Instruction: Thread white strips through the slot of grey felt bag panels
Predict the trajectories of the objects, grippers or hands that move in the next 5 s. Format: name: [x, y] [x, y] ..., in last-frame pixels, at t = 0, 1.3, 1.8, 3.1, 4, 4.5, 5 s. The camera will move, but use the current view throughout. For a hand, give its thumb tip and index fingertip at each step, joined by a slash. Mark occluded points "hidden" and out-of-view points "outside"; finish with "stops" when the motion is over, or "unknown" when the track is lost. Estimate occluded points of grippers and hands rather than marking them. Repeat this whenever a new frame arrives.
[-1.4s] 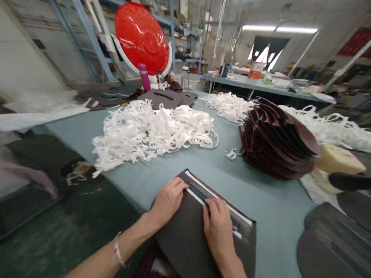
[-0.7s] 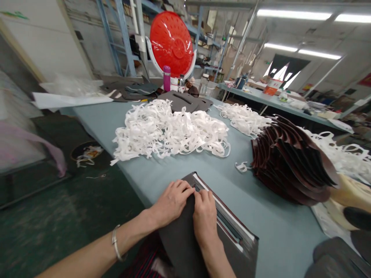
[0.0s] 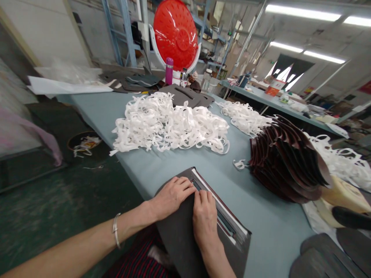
grey felt bag panel with brown leather back: [198, 232] [196, 235] [194, 240] [193, 243] [206, 194] stops
white strip: hidden hidden hidden hidden hidden [176, 161] [202, 196]
left hand: [189, 194]/[197, 191] [216, 238]/[218, 214] [193, 202]/[199, 197] [198, 235]/[204, 204] [185, 158]/[194, 154] [170, 154]/[172, 154] [179, 167]/[185, 162]
right hand: [199, 200]/[194, 195] [239, 250]/[229, 241] [236, 265]/[226, 258] [220, 217]/[212, 209] [183, 181]/[177, 180] [185, 165]/[182, 170] [222, 198]/[218, 201]

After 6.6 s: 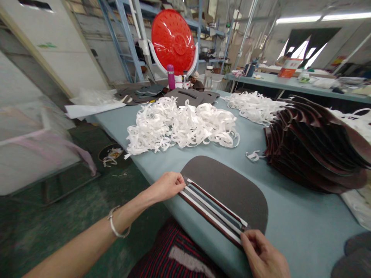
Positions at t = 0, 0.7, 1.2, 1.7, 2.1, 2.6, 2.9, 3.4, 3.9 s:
white strip: [212, 209] [213, 210] [211, 208] [210, 198] [211, 197] [208, 194] [221, 208] [210, 200] [215, 202]
left hand: [183, 185]/[183, 189] [185, 193]/[190, 190] [188, 206]/[195, 195] [202, 211]/[209, 195] [197, 191]/[202, 184] [197, 190]/[197, 182] [195, 190]/[198, 177] [196, 190]/[198, 180] [198, 191]/[200, 182]
right hand: [242, 235]/[242, 244] [247, 234]/[248, 244] [250, 237]/[248, 242] [226, 224]/[218, 211] [231, 208]/[227, 211] [225, 203]/[225, 205] [205, 185]/[197, 183] [233, 229]/[222, 214] [246, 241]/[236, 234]

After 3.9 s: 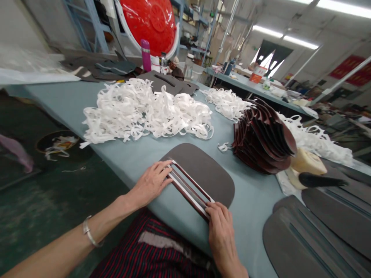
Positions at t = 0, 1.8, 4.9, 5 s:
grey felt bag panel with brown leather back: [198, 179] [313, 122] [284, 132] [284, 132]
left hand: [172, 179]/[175, 171] [307, 97]/[297, 106] unknown

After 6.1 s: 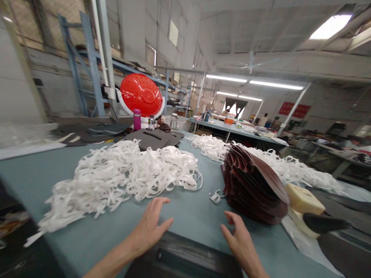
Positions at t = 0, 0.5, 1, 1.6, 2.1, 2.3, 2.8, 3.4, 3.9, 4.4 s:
grey felt bag panel with brown leather back: [185, 263] [185, 263] [185, 263] [185, 263] [185, 263] [185, 263] outside outside outside outside
white strip: hidden [199, 199] [217, 269] outside outside outside outside [186, 259] [180, 256] [173, 253]
left hand: [170, 218]/[171, 203] [185, 191]/[191, 190] [199, 248]/[188, 255] outside [155, 260]/[151, 271] [157, 259]/[150, 271] [154, 274]/[158, 267] [167, 257]/[171, 237] stops
right hand: [224, 226]/[225, 214] [204, 216]/[201, 217] [216, 257]/[225, 271] outside outside outside outside [201, 265]/[208, 268] [191, 245]/[191, 247] [183, 239]/[183, 246]

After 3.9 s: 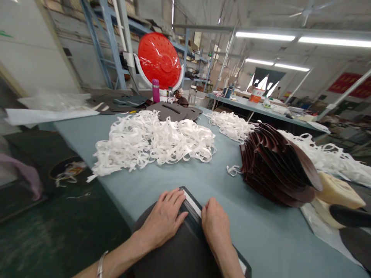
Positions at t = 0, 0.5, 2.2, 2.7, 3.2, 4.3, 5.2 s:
grey felt bag panel with brown leather back: [183, 247] [182, 245] [174, 228] [188, 270] stops
white strip: [200, 212] [196, 210] [191, 206] [213, 226] stops
white strip: hidden hidden hidden [142, 166] [167, 192] [165, 205] [194, 255]
left hand: [185, 212]/[188, 198] [186, 213]/[187, 197] [164, 190]/[171, 192] [138, 167]/[145, 156] [144, 169]/[147, 168] [140, 168]/[145, 160] [205, 258]/[197, 266]
right hand: [206, 207]/[206, 208] [200, 201]/[199, 206] [195, 209]/[193, 208] [141, 160]/[139, 166] [178, 197]/[182, 202] [184, 215]/[184, 225] [213, 261]/[207, 268]

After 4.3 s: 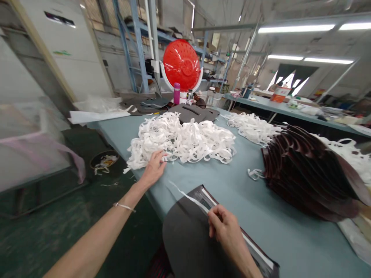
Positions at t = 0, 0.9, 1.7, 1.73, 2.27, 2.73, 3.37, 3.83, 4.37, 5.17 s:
grey felt bag panel with brown leather back: [206, 241] [206, 241] [206, 241] [206, 241] [206, 241] [206, 241] [206, 241] [206, 241] [206, 241] [256, 266]
white strip: [239, 230] [239, 230] [239, 230] [239, 230] [239, 230] [239, 230] [239, 230] [239, 230] [239, 230] [235, 221]
white strip: [191, 198] [222, 248] [221, 247] [221, 246] [230, 259] [235, 256] [226, 239] [227, 237] stops
left hand: [168, 163]/[171, 157] [232, 253]/[224, 259] [200, 209]/[206, 203] [200, 208]/[206, 202] [218, 237]/[210, 244] [218, 240]/[214, 248] [204, 210]/[203, 210] [200, 202]/[199, 206] [199, 202]/[198, 206] [204, 236]/[213, 219]
right hand: [209, 210]/[209, 219] [241, 257]/[234, 263] outside outside outside outside [257, 276]/outside unknown

